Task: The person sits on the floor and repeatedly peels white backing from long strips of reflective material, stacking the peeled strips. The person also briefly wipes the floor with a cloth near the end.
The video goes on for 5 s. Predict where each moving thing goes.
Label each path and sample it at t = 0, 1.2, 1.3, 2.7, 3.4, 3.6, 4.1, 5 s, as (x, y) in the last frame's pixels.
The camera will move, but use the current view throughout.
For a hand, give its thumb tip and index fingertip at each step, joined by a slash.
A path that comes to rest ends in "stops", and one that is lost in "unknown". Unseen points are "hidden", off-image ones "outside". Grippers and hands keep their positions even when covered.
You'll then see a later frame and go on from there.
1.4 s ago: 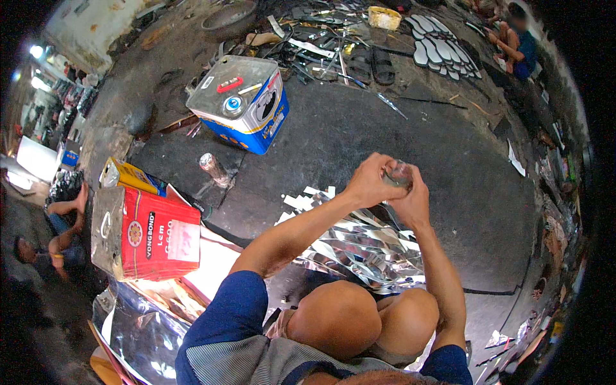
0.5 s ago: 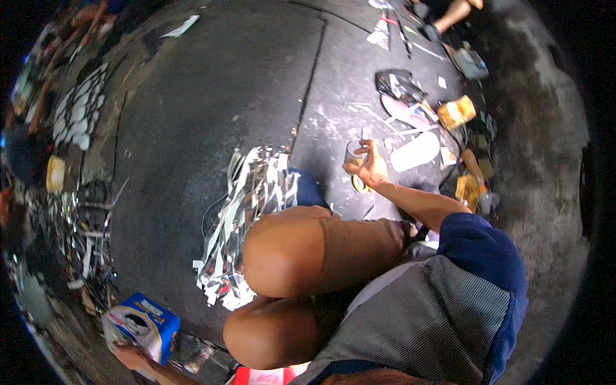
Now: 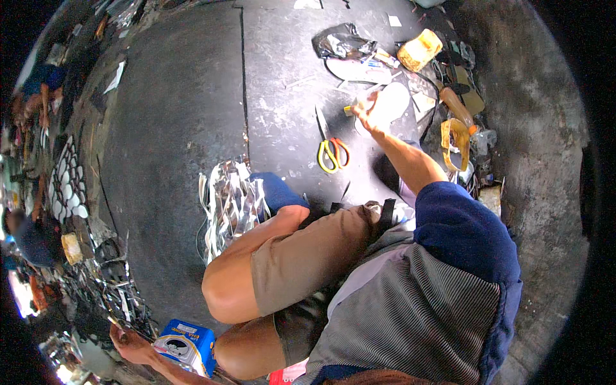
small clear drinking glass: (364, 104) (354, 97) (357, 99) (363, 88) (359, 101) (363, 101) (364, 99) (416, 80)
cigarette: (115, 322) (213, 206) (216, 201) (189, 195) (140, 241) (148, 234) (157, 236) (166, 238)
left hand: (123, 329)/(113, 327) (196, 233)/(195, 218) (200, 226)/(199, 211) (180, 226)/(174, 215) (145, 261)/(137, 252) (147, 257)/(138, 247) (155, 259)/(146, 250) (162, 261)/(156, 252)
right hand: (355, 107)/(372, 92) (342, 112)/(358, 85) (348, 114)/(362, 85) (362, 88)/(364, 88) (359, 107)/(357, 105) (356, 107)/(355, 102) (356, 109)/(357, 105) (412, 84)/(412, 82)

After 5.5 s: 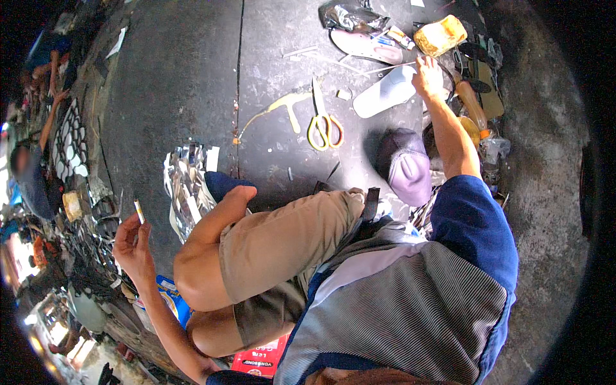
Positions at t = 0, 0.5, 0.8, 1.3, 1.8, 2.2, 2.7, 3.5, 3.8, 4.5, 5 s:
cigarette: (140, 212) (194, 181) (232, 145) (397, 46) hidden hidden hidden hidden hidden hidden hidden
pale yellow cloth rag: hidden hidden hidden hidden hidden (308, 361) (308, 361) outside outside (161, 332) (245, 106)
left hand: (144, 225)/(139, 216) (186, 194)/(181, 178) (189, 189)/(178, 166) (149, 241)/(138, 230) (168, 319)/(160, 317) (276, 262)/(272, 257) (281, 302)/(284, 304) outside outside (112, 369)/(84, 337) (142, 272)/(125, 257)
right hand: (417, 73)/(418, 59) (220, 164)/(211, 141) (246, 143)/(241, 138) (402, 51)/(409, 50) (322, 128)/(322, 114) (278, 113)/(279, 105) (227, 149)/(225, 141) (212, 123)/(208, 116) (168, 129)/(162, 117) (127, 320)/(113, 308) (252, 89)/(247, 73)

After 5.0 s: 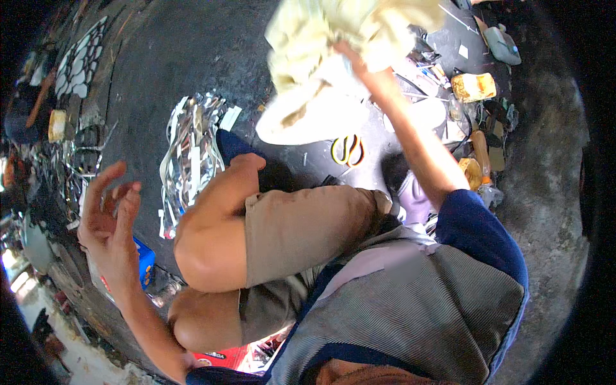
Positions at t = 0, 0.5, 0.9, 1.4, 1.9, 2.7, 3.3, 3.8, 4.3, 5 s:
pale yellow cloth rag: (327, 63) (324, 94) (320, 82) (328, 63) (311, 95) (264, 114) (267, 104) (298, 49) (346, 80) (291, 92)
left hand: (130, 189)/(114, 164) (105, 179)/(99, 161) (117, 187)/(111, 176) (133, 183)/(126, 170) (159, 183)/(156, 167) (143, 184)/(139, 165) (127, 178)/(111, 160) (100, 203)/(92, 189) (107, 202)/(102, 187) (151, 180)/(148, 163)
right hand: (331, 54)/(330, 40) (324, 118)/(334, 102) (318, 106)/(328, 89) (322, 83)/(333, 67) (302, 115)/(312, 95) (262, 115)/(266, 101) (267, 109)/(263, 92) (307, 38)/(325, 26) (331, 96)/(346, 82) (294, 85)/(301, 66)

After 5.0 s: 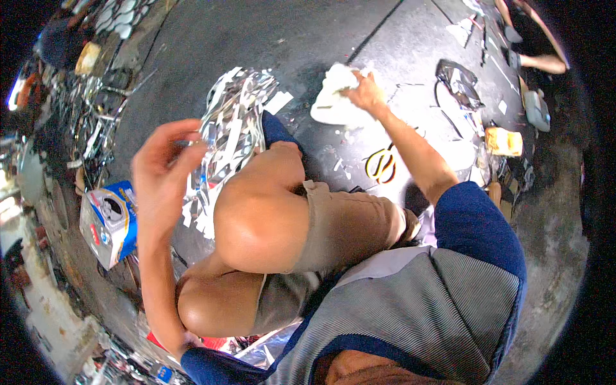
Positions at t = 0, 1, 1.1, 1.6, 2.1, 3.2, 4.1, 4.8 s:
pale yellow cloth rag: (341, 96) (307, 113) (312, 98) (329, 79) (362, 92) (325, 146) (392, 90) (337, 108)
left hand: (199, 146)/(199, 126) (277, 113)/(279, 85) (288, 119)/(292, 91) (288, 103)/(282, 93) (291, 111)/(285, 103) (285, 115)/(283, 112) (284, 109)/(282, 106) (342, 112)/(333, 68)
right hand: (341, 91)/(351, 74) (297, 118)/(297, 111) (313, 97)/(312, 89) (335, 79)/(331, 64) (353, 100)/(367, 91) (334, 150)/(330, 133) (393, 95)/(379, 89) (338, 69)/(335, 68)

